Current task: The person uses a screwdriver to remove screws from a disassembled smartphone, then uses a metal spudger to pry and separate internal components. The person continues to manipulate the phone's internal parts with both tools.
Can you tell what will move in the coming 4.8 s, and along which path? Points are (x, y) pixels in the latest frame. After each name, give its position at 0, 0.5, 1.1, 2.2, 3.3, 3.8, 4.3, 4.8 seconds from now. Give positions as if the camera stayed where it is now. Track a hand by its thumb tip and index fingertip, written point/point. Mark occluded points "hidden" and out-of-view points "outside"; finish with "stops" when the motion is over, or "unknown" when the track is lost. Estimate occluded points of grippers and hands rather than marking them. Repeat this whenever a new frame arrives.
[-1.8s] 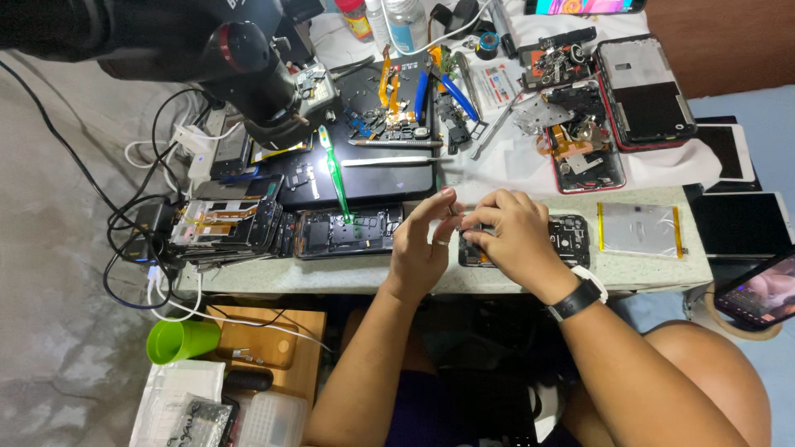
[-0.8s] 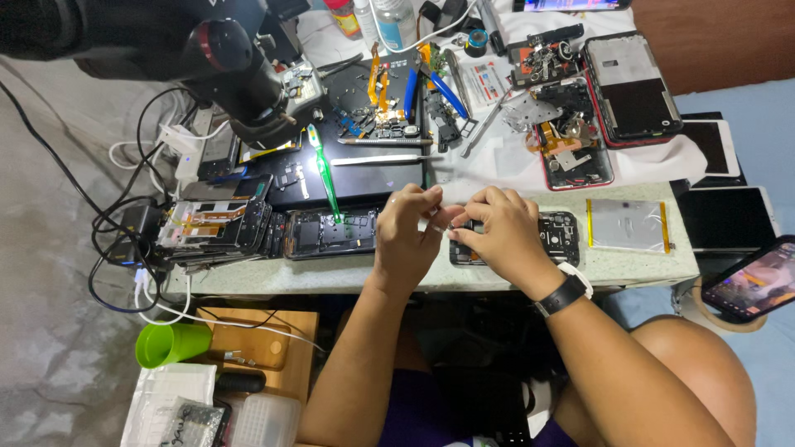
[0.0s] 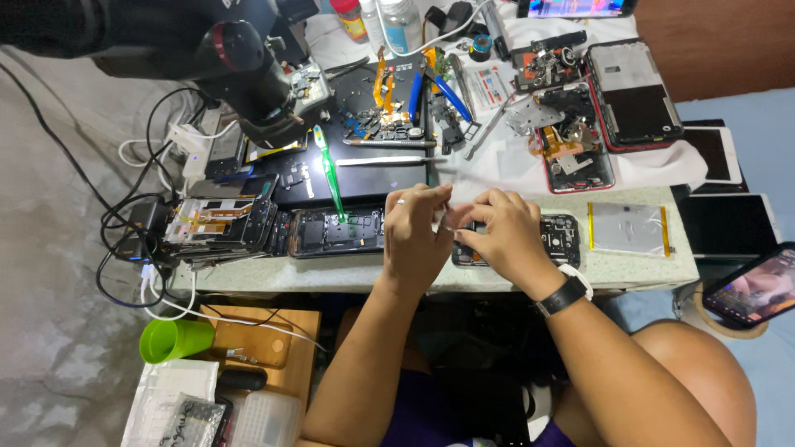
precision screwdriver with red cap: (447, 210) (453, 213) (444, 212) (412, 205) (424, 207) (412, 208) (427, 220) (423, 215)
left hand: (465, 208)/(448, 189) (468, 212)/(454, 191) (461, 213)/(441, 184) (414, 207)/(377, 190) (425, 211)/(388, 189) (417, 210)/(380, 192) (436, 222)/(414, 201) (431, 219)/(406, 203)
right hand: (457, 238)/(461, 225) (459, 235)/(462, 224) (455, 238)/(462, 227) (474, 213)/(474, 206) (458, 230)/(456, 217) (474, 278)/(466, 229) (478, 267)/(476, 224) (479, 271)/(476, 211)

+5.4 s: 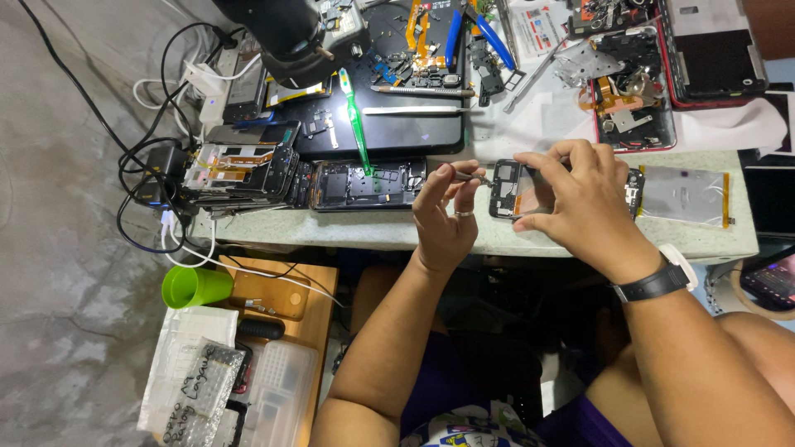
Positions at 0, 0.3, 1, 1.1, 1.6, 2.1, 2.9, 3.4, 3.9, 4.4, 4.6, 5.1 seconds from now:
precision screwdriver with red cap: (465, 176) (465, 175) (486, 182) (489, 183) (491, 185) (491, 186) (494, 186) (544, 196) (528, 180) (525, 189) (521, 182) (553, 191)
left hand: (474, 184)/(449, 169) (472, 183)/(449, 169) (494, 192)/(473, 166) (497, 194)/(479, 166) (503, 197)/(485, 169) (502, 197)/(486, 167) (504, 196)/(490, 166) (515, 204)/(552, 175) (526, 182)/(533, 161) (522, 187)/(531, 163) (518, 186)/(519, 164) (533, 206)/(564, 177)
right hand: (518, 234)/(518, 160) (518, 233)/(517, 163) (517, 232)/(521, 179) (516, 232)/(520, 179) (516, 233)/(522, 179) (517, 233)/(521, 180) (517, 231)/(522, 181) (523, 218)/(528, 202) (520, 217)/(526, 206) (520, 215)/(529, 207) (519, 215)/(527, 208) (523, 213)/(529, 196)

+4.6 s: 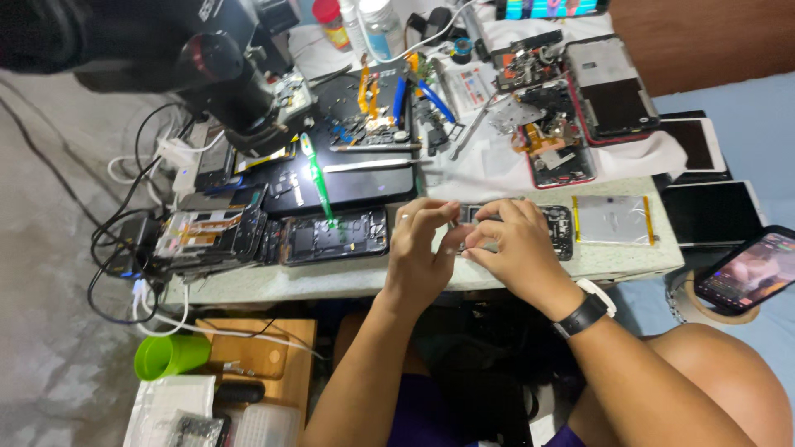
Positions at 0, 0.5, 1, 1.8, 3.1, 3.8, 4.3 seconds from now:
precision screwdriver with red cap: (457, 225) (485, 230) (472, 228) (457, 228) (431, 218) (407, 214) (422, 222)
left hand: (457, 228)/(451, 210) (472, 244)/(489, 218) (478, 232)/(475, 203) (471, 232)/(458, 203) (449, 220)/(414, 189) (421, 219)/(380, 196) (428, 227)/(389, 204)
right hand: (468, 253)/(474, 246) (472, 250)/(475, 234) (472, 248)/(474, 240) (469, 251)/(470, 242) (468, 255)/(470, 246) (470, 240)/(472, 233) (459, 240)/(459, 237)

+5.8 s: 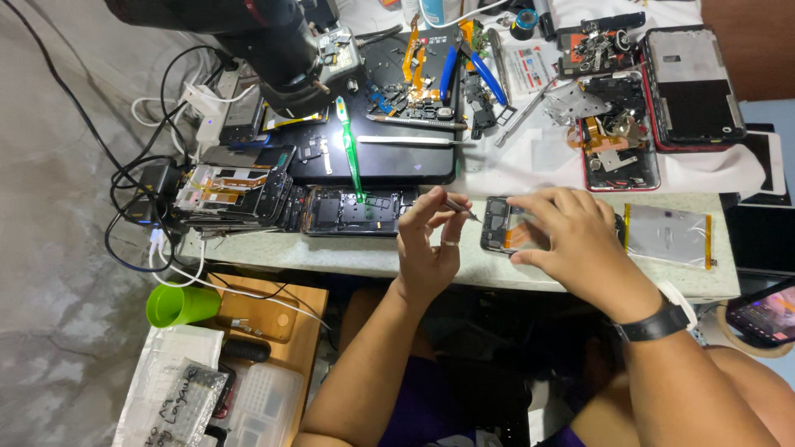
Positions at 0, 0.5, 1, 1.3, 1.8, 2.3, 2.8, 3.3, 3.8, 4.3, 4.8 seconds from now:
precision screwdriver with red cap: (458, 207) (464, 210) (465, 206) (466, 215) (469, 215) (482, 211) (505, 200) stops
left hand: (463, 216)/(438, 190) (470, 217)/(445, 199) (474, 213)/(450, 197) (478, 223)/(452, 204) (480, 223)/(457, 203) (491, 215)/(477, 189) (502, 207)/(510, 178) (499, 204)/(511, 180) (503, 198)/(503, 177) (511, 201)/(503, 180) (502, 207)/(502, 182)
right hand: (515, 262)/(512, 203) (517, 267)/(507, 199) (518, 268)/(511, 207) (518, 267)/(512, 206) (519, 267)/(512, 207) (518, 266)/(511, 206) (495, 241)/(504, 224) (497, 233)/(506, 227) stops

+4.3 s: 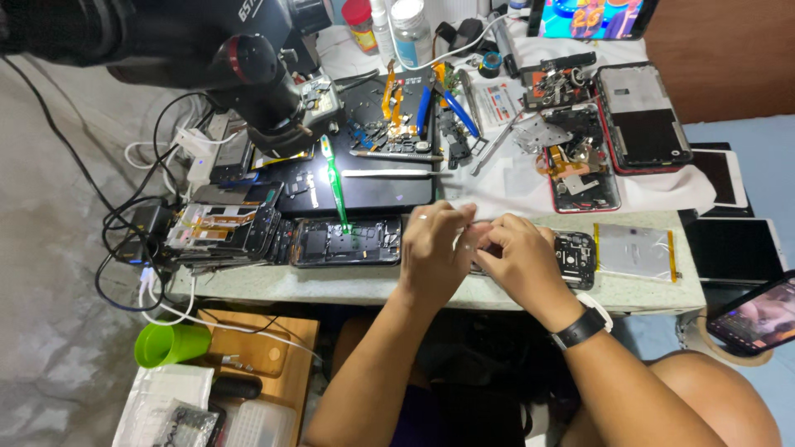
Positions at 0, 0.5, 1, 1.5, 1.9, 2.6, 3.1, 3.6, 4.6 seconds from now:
precision screwdriver with red cap: (471, 228) (473, 227) (473, 228) (474, 230) (470, 233) (453, 224) (431, 219) (437, 225) (435, 226)
left hand: (481, 224)/(471, 206) (473, 230)/(471, 207) (479, 226)/(474, 202) (476, 233)/(476, 203) (480, 236)/(470, 209) (463, 223)/(443, 195) (444, 219)/(405, 198) (444, 231)/(405, 205) (443, 229)/(405, 206)
right hand: (473, 252)/(483, 250) (474, 253)/(481, 249) (473, 253)/(481, 249) (473, 253)/(481, 248) (474, 252)/(478, 249) (471, 261)/(474, 243) (477, 246)/(481, 242) (472, 242)/(468, 232) (483, 274)/(485, 226)

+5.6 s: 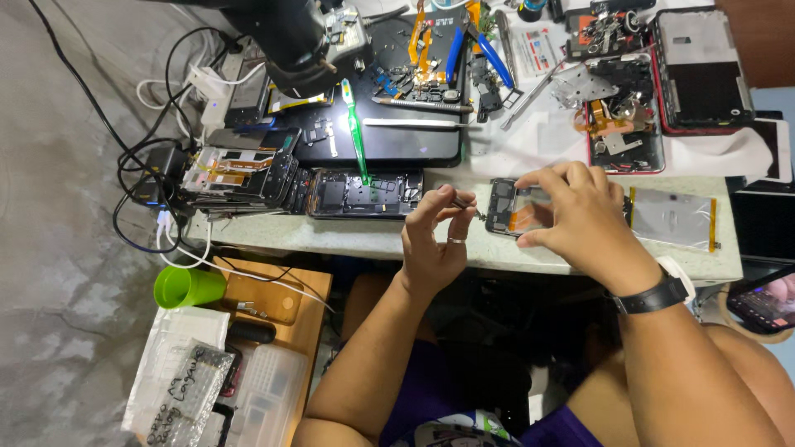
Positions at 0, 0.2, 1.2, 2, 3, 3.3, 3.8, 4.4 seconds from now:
precision screwdriver with red cap: (463, 206) (465, 207) (482, 208) (498, 205) (505, 210) (501, 206) stops
left hand: (468, 210)/(445, 190) (472, 211)/(449, 190) (484, 211)/(477, 191) (497, 215)/(502, 188) (504, 215)/(504, 191) (503, 213)/(504, 188) stops
right hand: (522, 246)/(521, 187) (521, 245)/(521, 192) (521, 247)/(520, 198) (499, 240)/(509, 192) (496, 234)/(504, 222) stops

